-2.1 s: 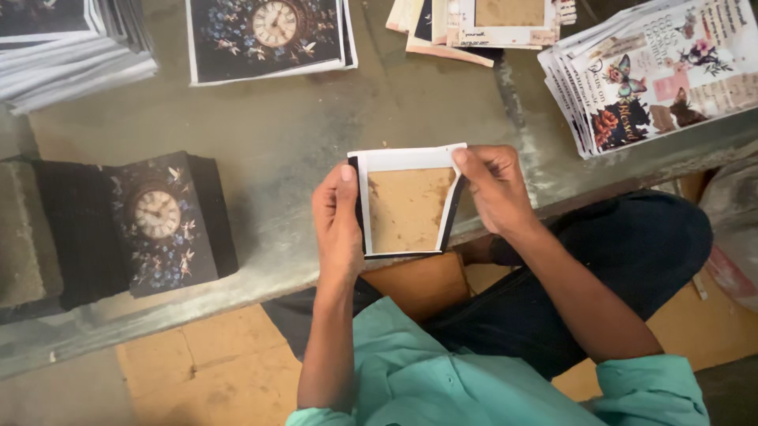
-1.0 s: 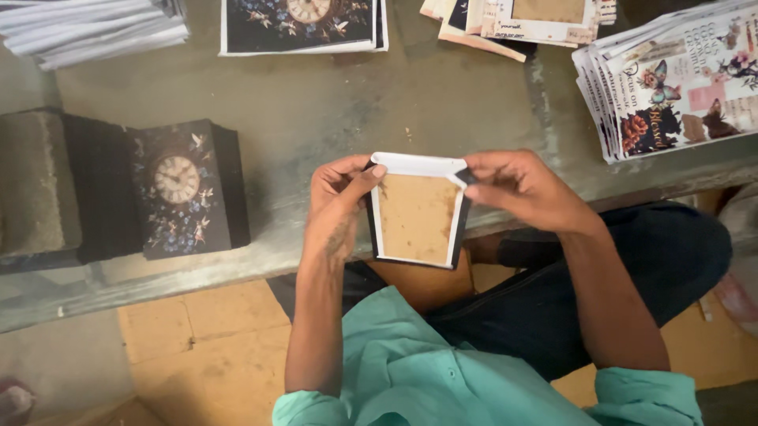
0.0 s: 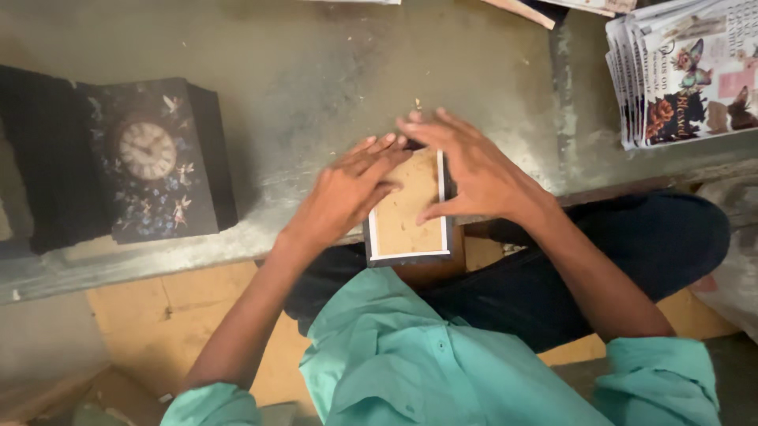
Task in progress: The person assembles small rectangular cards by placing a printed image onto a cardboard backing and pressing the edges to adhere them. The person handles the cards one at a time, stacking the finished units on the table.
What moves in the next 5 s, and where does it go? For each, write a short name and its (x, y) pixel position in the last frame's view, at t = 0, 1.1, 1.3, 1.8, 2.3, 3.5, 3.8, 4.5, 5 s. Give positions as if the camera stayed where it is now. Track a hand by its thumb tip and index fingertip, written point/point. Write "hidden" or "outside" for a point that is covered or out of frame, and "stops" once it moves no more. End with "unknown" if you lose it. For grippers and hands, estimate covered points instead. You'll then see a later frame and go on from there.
clock-print card with cardboard backing: (407, 204) (407, 199) (402, 198) (401, 191) (396, 192) (481, 132) (495, 134) (472, 134) (154, 141)
left hand: (399, 186)/(405, 149) (424, 110)/(466, 74) (435, 76)/(460, 28) (484, 62)/(494, 4) (394, 96)/(428, 44) (377, 156)/(368, 142) (393, 153)/(384, 154) (381, 169)/(394, 157) (134, 217)/(76, 217)
right hand: (417, 221)/(411, 126) (413, 207)/(480, 106) (411, 206)/(483, 111) (413, 209)/(487, 111) (412, 225)/(461, 131) (479, 168)/(474, 136) (487, 166)/(491, 123) (484, 164)/(484, 124) (484, 153)/(461, 132)

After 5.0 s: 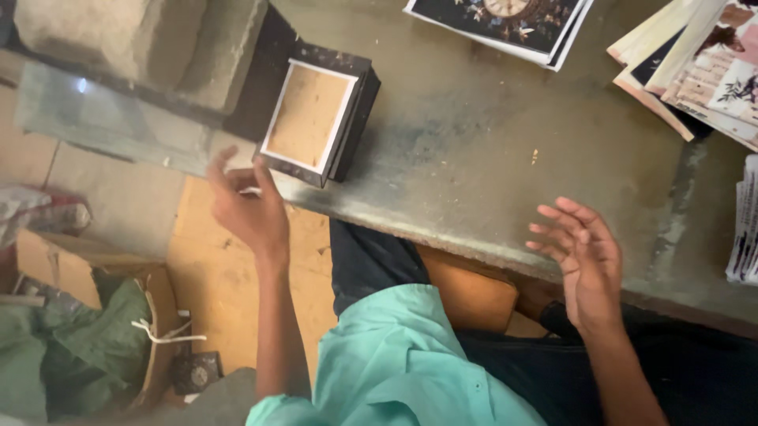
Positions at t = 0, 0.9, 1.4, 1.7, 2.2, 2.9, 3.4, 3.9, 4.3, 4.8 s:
clock-print card with cardboard backing: (500, 20) (500, 20) outside outside (507, 258) (505, 199) (498, 191) (506, 196) (506, 192) (515, 189)
left hand: (267, 156)/(232, 137) (554, 57)/(566, 35) outside outside (492, 136)/(514, 135) (461, 170)/(495, 141) (458, 183)/(485, 167) (550, 238)/(538, 158) (451, 194)/(439, 143) (457, 188)/(435, 200)
right hand: (579, 227)/(560, 202) (563, 227)/(560, 201) (548, 242)/(543, 216) (589, 232)/(635, 187) (572, 286)/(560, 255) (541, 177)/(538, 156) (485, 217)/(519, 152) (508, 221)/(579, 155) (496, 222)/(558, 160) (529, 216)/(598, 167)

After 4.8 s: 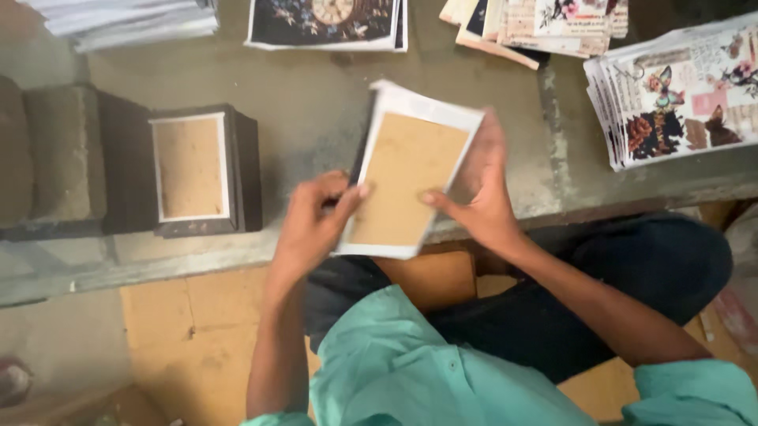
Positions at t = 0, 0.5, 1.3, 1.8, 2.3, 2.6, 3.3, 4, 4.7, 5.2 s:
clock-print card with cardboard backing: (407, 174) (406, 227) (416, 190) (418, 187) (440, 161) (431, 182) (424, 198) (412, 207) (386, 216) (381, 209)
left hand: (360, 192)/(347, 210) (371, 220)/(405, 173) (386, 208)/(402, 182) (394, 192)/(399, 156) (418, 144)/(399, 128) (406, 171)/(398, 181) (383, 141)/(405, 164) (375, 171)/(369, 146) (372, 199)/(369, 167) (345, 120)/(348, 86)
right hand: (428, 194)/(469, 130) (443, 221)/(443, 201) (437, 198)/(423, 170) (422, 219)/(448, 143) (444, 208)/(470, 119) (452, 185)/(514, 98) (465, 153)/(448, 159) (424, 154)/(410, 146) (401, 178)/(395, 156) (391, 209)/(376, 173)

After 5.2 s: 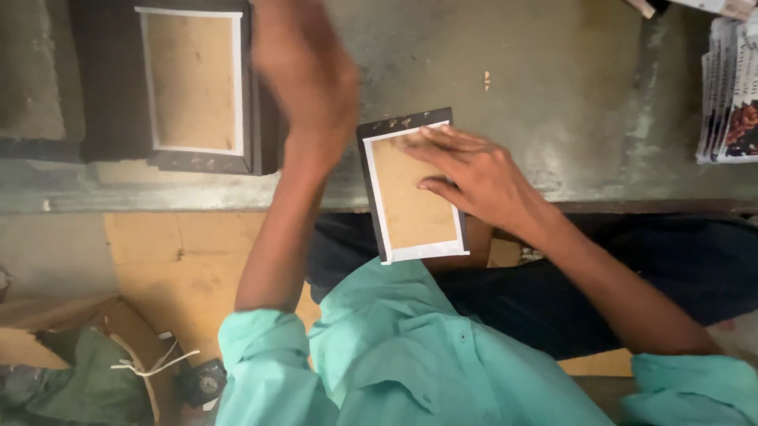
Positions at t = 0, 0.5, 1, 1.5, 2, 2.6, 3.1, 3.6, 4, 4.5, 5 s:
clock-print card with cardboard backing: (413, 186) (415, 200) (420, 191) (487, 164) (468, 173) (465, 179) (464, 183) (456, 187) (459, 182) (460, 182) (467, 194)
left hand: (389, 72)/(401, 28) (468, 43)/outside (443, 93)/(412, 86) (439, 139)/(446, 127) (410, 105)/(432, 138) (436, 121)/(446, 121) (416, 130)/(423, 113) (441, 167)/(454, 117) (437, 153)/(441, 128) (488, 107)/(518, 79) (573, 102)/(623, 68)
right hand: (423, 186)/(412, 142) (417, 199)/(483, 114) (420, 217)/(472, 120) (488, 154)/(485, 128) (527, 113)/(500, 129) (506, 124)/(499, 115) (497, 134)/(503, 111) (488, 141)/(493, 127) (456, 193)/(457, 121) (456, 187)/(473, 145) (451, 187)/(551, 109)

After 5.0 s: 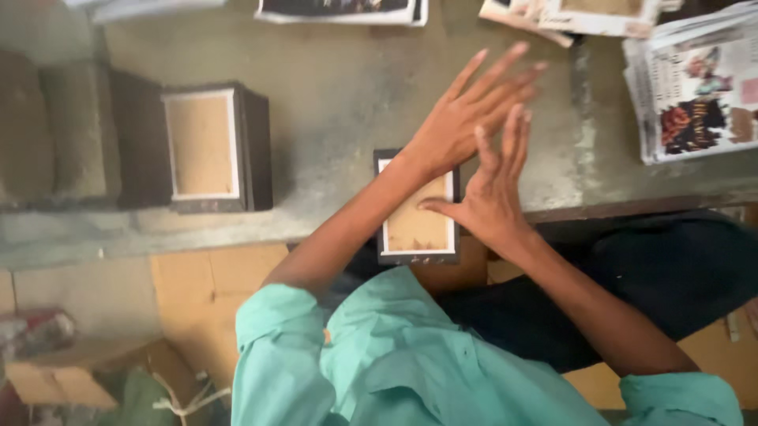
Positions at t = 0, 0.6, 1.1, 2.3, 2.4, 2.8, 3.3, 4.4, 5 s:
clock-print card with cardboard backing: (417, 207) (402, 183) (177, 123) (186, 137) stops
clock-print card with cardboard backing: (338, 9) (338, 9) (338, 9) outside outside outside outside (389, 218) (397, 178)
left hand: (512, 110)/(544, 75) (412, 151)/(408, 135) (202, 192)/(209, 161) outside outside outside outside (376, 209)/(406, 180) (373, 177)/(386, 137)
right hand: (420, 202)/(482, 121) (427, 206)/(461, 133) (426, 172)/(455, 114) (433, 166)/(453, 97) (433, 165)/(453, 98) (436, 158)/(457, 92) (435, 161)/(451, 100) (429, 186)/(422, 168) (462, 154)/(441, 131)

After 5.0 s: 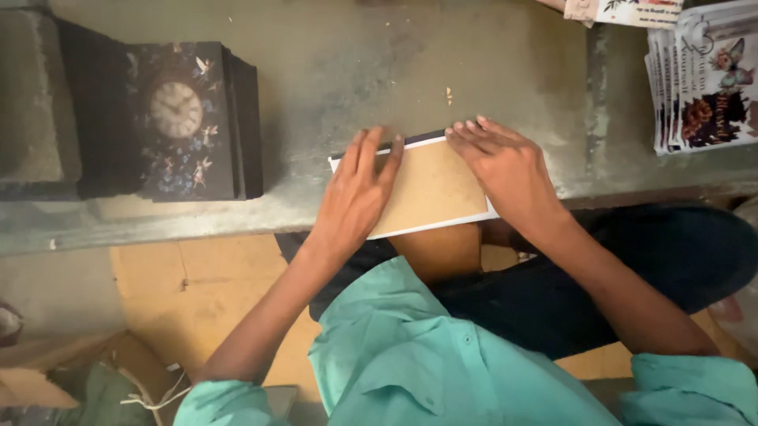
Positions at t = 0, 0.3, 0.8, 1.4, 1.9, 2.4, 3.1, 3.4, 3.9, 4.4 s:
clock-print card with cardboard backing: (417, 183) (414, 186) (415, 183) (412, 189) (428, 198) (408, 171) (418, 172) (415, 177) (415, 167) (419, 174)
left hand: (379, 179)/(395, 137) (385, 188)/(398, 158) (378, 194)/(395, 169) (367, 220)/(325, 175) (408, 176)/(385, 186) (344, 211)/(338, 137) (375, 170)/(388, 139) (383, 181)/(388, 141) (389, 184)/(396, 155) (438, 198)/(393, 131)
right hand: (474, 158)/(454, 133) (431, 185)/(427, 148) (411, 208)/(432, 137) (433, 203)/(483, 127) (412, 225)/(484, 127) (479, 204)/(495, 190) (454, 148)/(452, 116) (453, 150)/(443, 125) (418, 198)/(415, 130) (434, 198)/(476, 113)

